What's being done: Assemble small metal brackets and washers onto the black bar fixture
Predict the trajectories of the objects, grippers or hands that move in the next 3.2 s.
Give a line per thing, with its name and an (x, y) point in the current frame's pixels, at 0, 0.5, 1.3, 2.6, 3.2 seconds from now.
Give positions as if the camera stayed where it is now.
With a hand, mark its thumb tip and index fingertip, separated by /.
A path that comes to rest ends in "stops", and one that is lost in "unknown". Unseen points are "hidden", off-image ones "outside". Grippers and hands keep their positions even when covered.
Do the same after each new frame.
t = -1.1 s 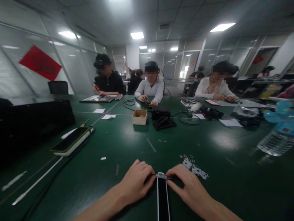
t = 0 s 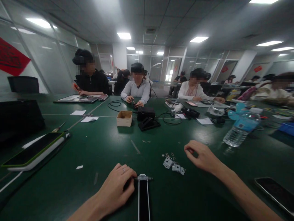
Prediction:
right hand: (186, 151)/(185, 154) (180, 163)/(176, 164) (170, 164)/(169, 167) (154, 183)/(153, 185) (154, 182)/(150, 182)

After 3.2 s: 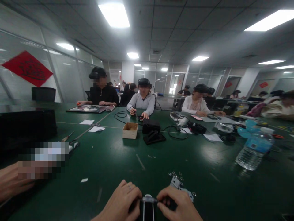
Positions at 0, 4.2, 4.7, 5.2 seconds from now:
left hand: (135, 201)/(141, 203) (150, 216)/(150, 201) outside/(152, 220) (143, 204)/(146, 202)
right hand: (161, 204)/(157, 203) (163, 210)/(159, 204) unknown

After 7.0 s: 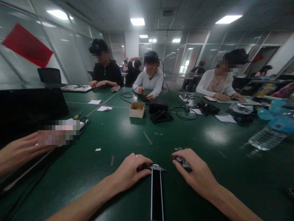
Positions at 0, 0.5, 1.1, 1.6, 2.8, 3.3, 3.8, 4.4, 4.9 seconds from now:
left hand: (150, 173)/(152, 166) (148, 169)/(150, 168) (148, 169)/(151, 168) (148, 169)/(151, 168) (149, 170)/(149, 170) (149, 170)/(149, 171) (149, 170)/(149, 170) (150, 170)/(150, 170) (150, 170)/(152, 169)
right hand: (176, 161)/(172, 157) (200, 160)/(195, 158) (195, 160)/(194, 163) (192, 155)/(192, 157) (169, 170)/(166, 172) (168, 171)/(167, 172) (167, 171)/(166, 172) (163, 172)/(162, 170) (164, 172)/(162, 168)

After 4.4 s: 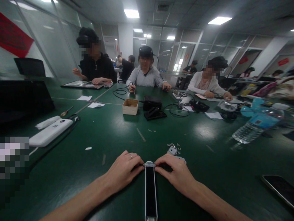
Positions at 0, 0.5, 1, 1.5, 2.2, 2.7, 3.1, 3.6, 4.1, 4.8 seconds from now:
right hand: (156, 168)/(155, 166) (156, 169)/(154, 165) (157, 168)/(154, 166) (157, 169)/(155, 165) (182, 150)/(177, 147) (182, 152)/(182, 153) (165, 163)/(162, 165) (156, 175)/(152, 176) (160, 167)/(157, 167) (162, 164)/(158, 161)

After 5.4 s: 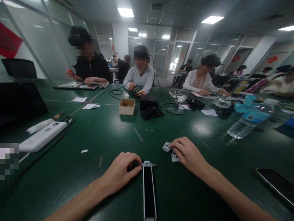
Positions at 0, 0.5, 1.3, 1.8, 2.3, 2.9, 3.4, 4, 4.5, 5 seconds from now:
flat silver metal bracket with holes: (175, 158) (176, 158) (183, 162) hidden hidden (186, 161) stops
left hand: (139, 168)/(141, 166) (140, 168)/(141, 167) (140, 168)/(141, 166) (140, 168)/(141, 167) (139, 168)/(140, 167) (145, 173)/(145, 167) (149, 177)/(150, 176) (139, 164)/(140, 166) (134, 164)/(138, 167) (134, 165)/(137, 166)
right hand: (174, 149)/(168, 148) (175, 152)/(171, 152) (173, 154)/(172, 154) (172, 155)/(173, 157) (173, 154)/(173, 155) (161, 163)/(159, 167) (151, 176)/(149, 180) (159, 164)/(156, 165) stops

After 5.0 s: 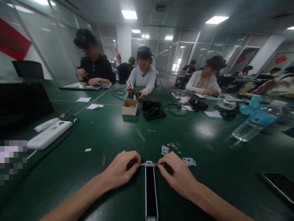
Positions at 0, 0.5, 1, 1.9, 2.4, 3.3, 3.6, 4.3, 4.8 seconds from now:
left hand: (136, 165)/(139, 166) (136, 165)/(140, 166) (136, 166)/(141, 166) (139, 166)/(141, 167) (142, 167)/(146, 164) (141, 169)/(144, 167) (141, 169)/(143, 167) (143, 170)/(145, 164) (142, 170)/(144, 173)
right hand: (160, 165)/(158, 167) (161, 165)/(158, 169) (160, 166)/(158, 169) (161, 165)/(158, 167) (160, 166)/(158, 167) (174, 148)/(171, 146) (171, 149)/(168, 146) (166, 155)/(161, 157) (155, 172)/(150, 171)

